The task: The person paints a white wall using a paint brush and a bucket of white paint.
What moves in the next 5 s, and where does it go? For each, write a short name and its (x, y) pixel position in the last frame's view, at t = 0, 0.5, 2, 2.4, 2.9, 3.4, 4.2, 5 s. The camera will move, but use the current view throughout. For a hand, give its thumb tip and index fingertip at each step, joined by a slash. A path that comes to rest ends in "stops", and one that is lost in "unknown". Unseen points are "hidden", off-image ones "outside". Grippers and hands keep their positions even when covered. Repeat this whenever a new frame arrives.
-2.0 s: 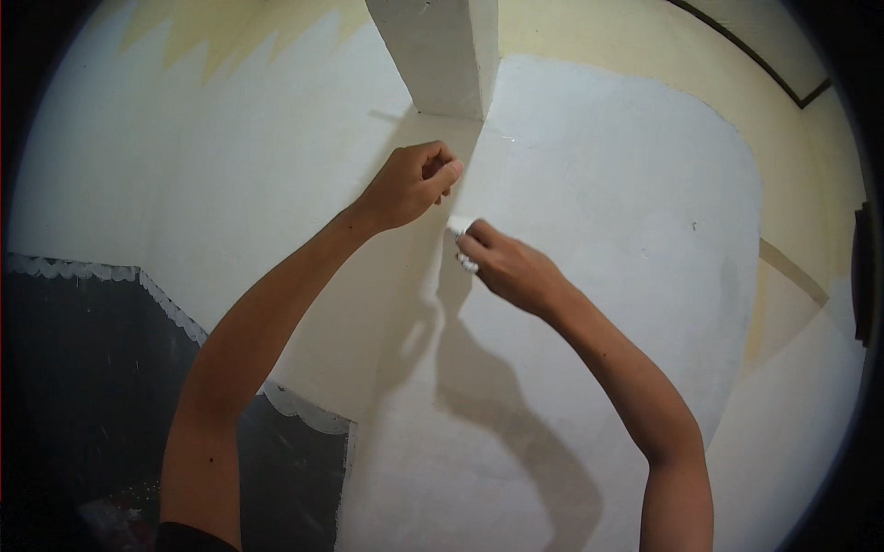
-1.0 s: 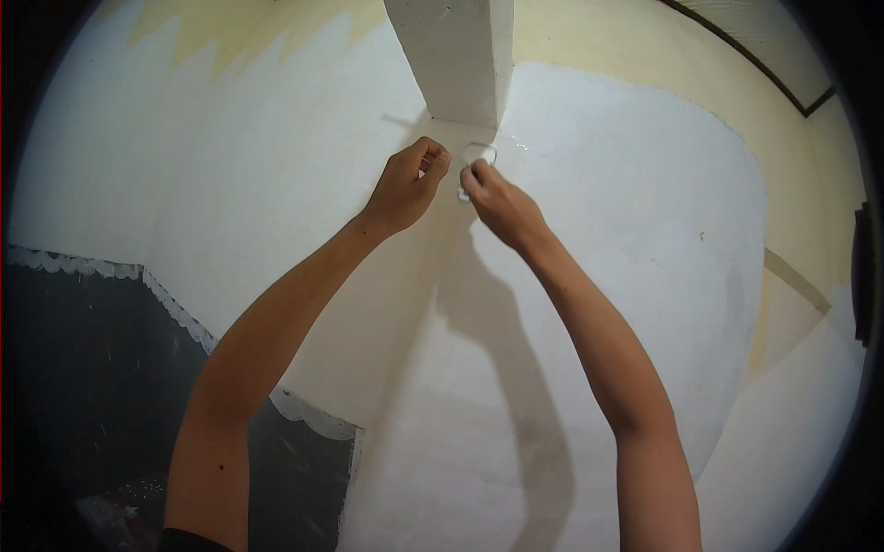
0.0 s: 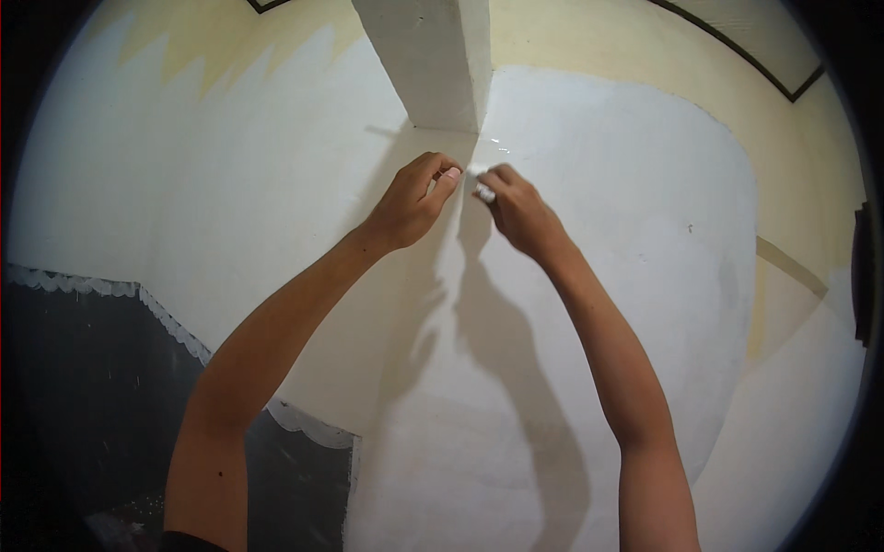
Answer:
white paint brush: (478, 179) (440, 321) (491, 211) (520, 161) (467, 286) (526, 123) (565, 128) (547, 132)
left hand: (458, 172)/(460, 174) (453, 171)/(463, 191) (458, 148)/(475, 178) (471, 146)/(482, 184) (461, 153)/(474, 188) (496, 145)/(500, 152) (508, 163)/(507, 168) (504, 177)/(508, 157)
right hand: (488, 197)/(482, 181) (444, 340)/(441, 330) (486, 222)/(486, 218) (536, 153)/(528, 158) (482, 291)/(476, 285) (528, 130)/(528, 128) (569, 130)/(564, 126) (566, 135)/(552, 123)

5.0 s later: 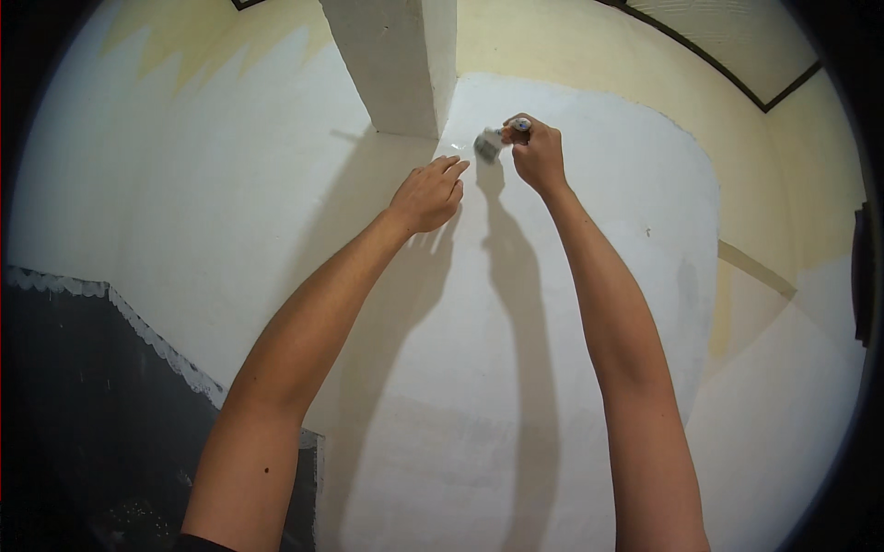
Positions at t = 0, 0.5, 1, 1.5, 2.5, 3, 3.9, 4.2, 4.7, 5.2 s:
white paint brush: (500, 138) (493, 198) (498, 194) (496, 218) (485, 194) (407, 400) (430, 388) (467, 272) (432, 455) (443, 345)
left hand: (456, 181)/(461, 162) (447, 188)/(454, 171) (449, 194)/(459, 178) (452, 207)/(460, 194) (405, 255)/(415, 240) (390, 294)/(400, 277) (385, 325)/(398, 310) (400, 324)/(412, 309) (405, 344)/(420, 328) (398, 333)/(411, 316)
right hand: (519, 141)/(505, 130) (520, 203)/(503, 194) (515, 213)/(504, 198) (519, 224)/(504, 217) (498, 209)/(489, 194) (429, 404)/(414, 395) (453, 401)/(437, 383) (477, 294)/(467, 278) (452, 477)/(435, 458) (453, 373)/(442, 361)

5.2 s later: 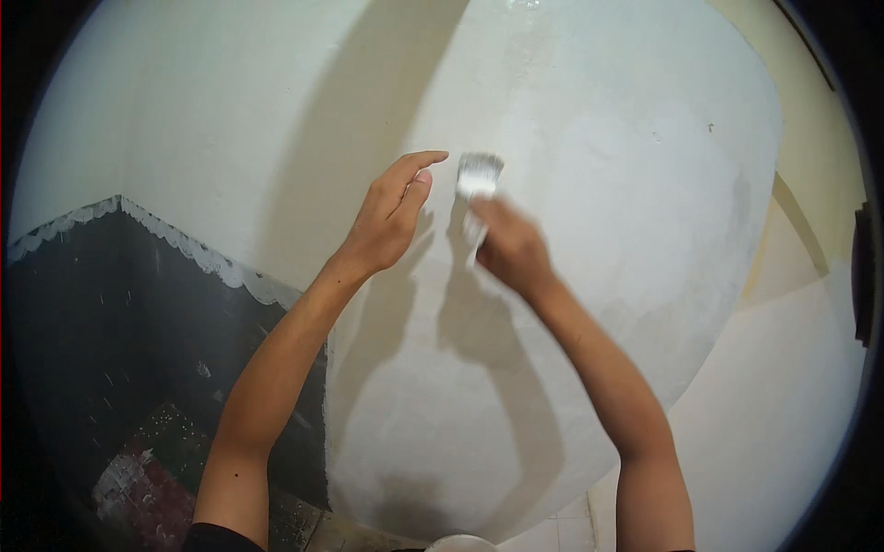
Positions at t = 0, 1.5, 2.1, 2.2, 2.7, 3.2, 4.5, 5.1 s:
white paint brush: (477, 196) outside outside outside outside outside outside outside
left hand: (424, 174)/(441, 158) outside outside outside outside outside outside outside
right hand: (486, 231)/(475, 214) outside outside outside outside outside outside outside

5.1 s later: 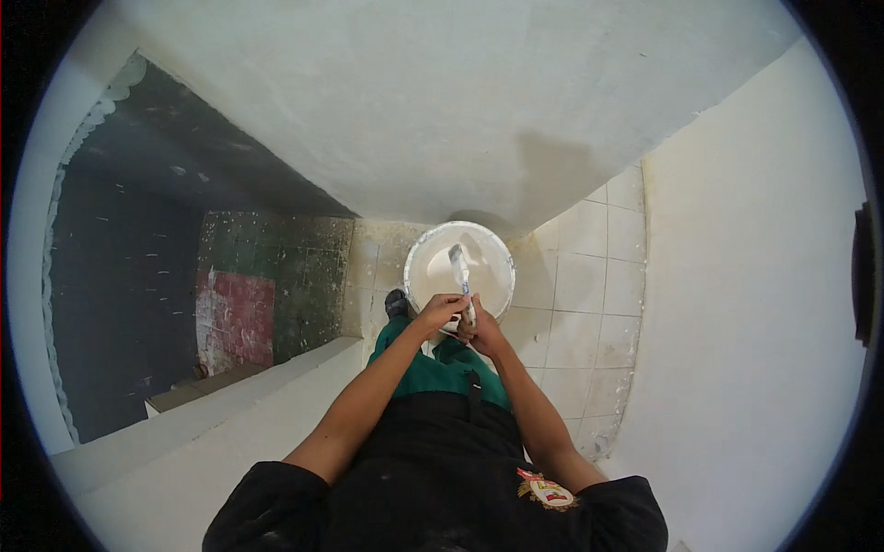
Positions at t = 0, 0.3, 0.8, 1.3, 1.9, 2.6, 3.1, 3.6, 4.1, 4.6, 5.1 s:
white paint brush: (464, 280) (468, 271) (480, 221) outside hidden hidden hidden hidden hidden hidden hidden
left hand: (470, 299)/(475, 309) (473, 292)/(473, 297) (484, 265)/(478, 264) (424, 80)/(433, 81) unknown
right hand: (477, 294)/(464, 316) (486, 294)/(480, 293) (468, 287)/(492, 251) (415, 106)/(459, 47) unknown

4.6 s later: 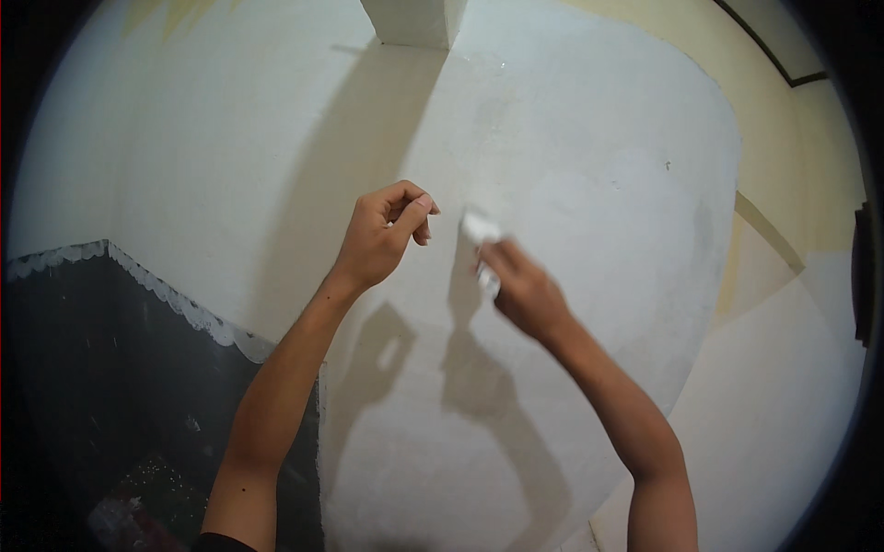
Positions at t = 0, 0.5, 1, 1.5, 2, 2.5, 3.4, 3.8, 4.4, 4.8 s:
white paint brush: (485, 248) (456, 335) (503, 194) (419, 377) (446, 258) (449, 281) (421, 287) (378, 360) (374, 355) (441, 281)
left hand: (428, 201)/(434, 220) (424, 231)/(431, 250) (455, 235)/(460, 253) (419, 249)/(427, 265) (405, 245)/(414, 262) (400, 249)/(409, 267) (381, 262)/(392, 280) (368, 266)/(380, 282) (364, 270)/(376, 286) (393, 280)/(402, 298)
right hand: (496, 273)/(481, 250) (462, 360)/(454, 345) (509, 201)/(510, 197) (430, 401)/(420, 386) (446, 289)/(440, 274) (452, 291)/(452, 281) (416, 317)/(417, 299) (383, 376)/(380, 362) (377, 375)/(373, 366) (437, 302)/(439, 290)

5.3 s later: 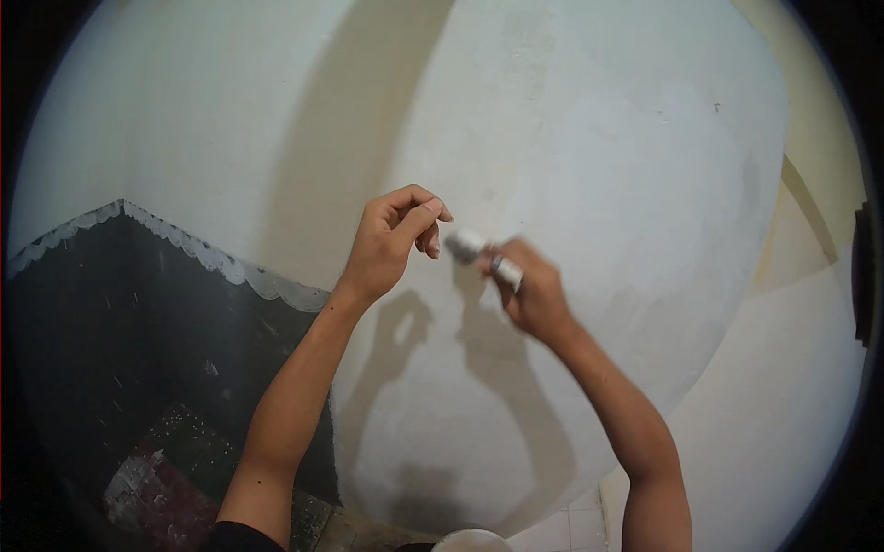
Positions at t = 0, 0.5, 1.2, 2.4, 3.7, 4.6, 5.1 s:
white paint brush: (482, 254) (475, 303) (519, 262) (552, 166) outside outside outside
right hand: (490, 270)/(488, 262) (478, 331)/(470, 321) (525, 304)/(512, 279) (565, 173)/(557, 157) (607, 10)/outside (553, 9)/outside (557, 14)/outside

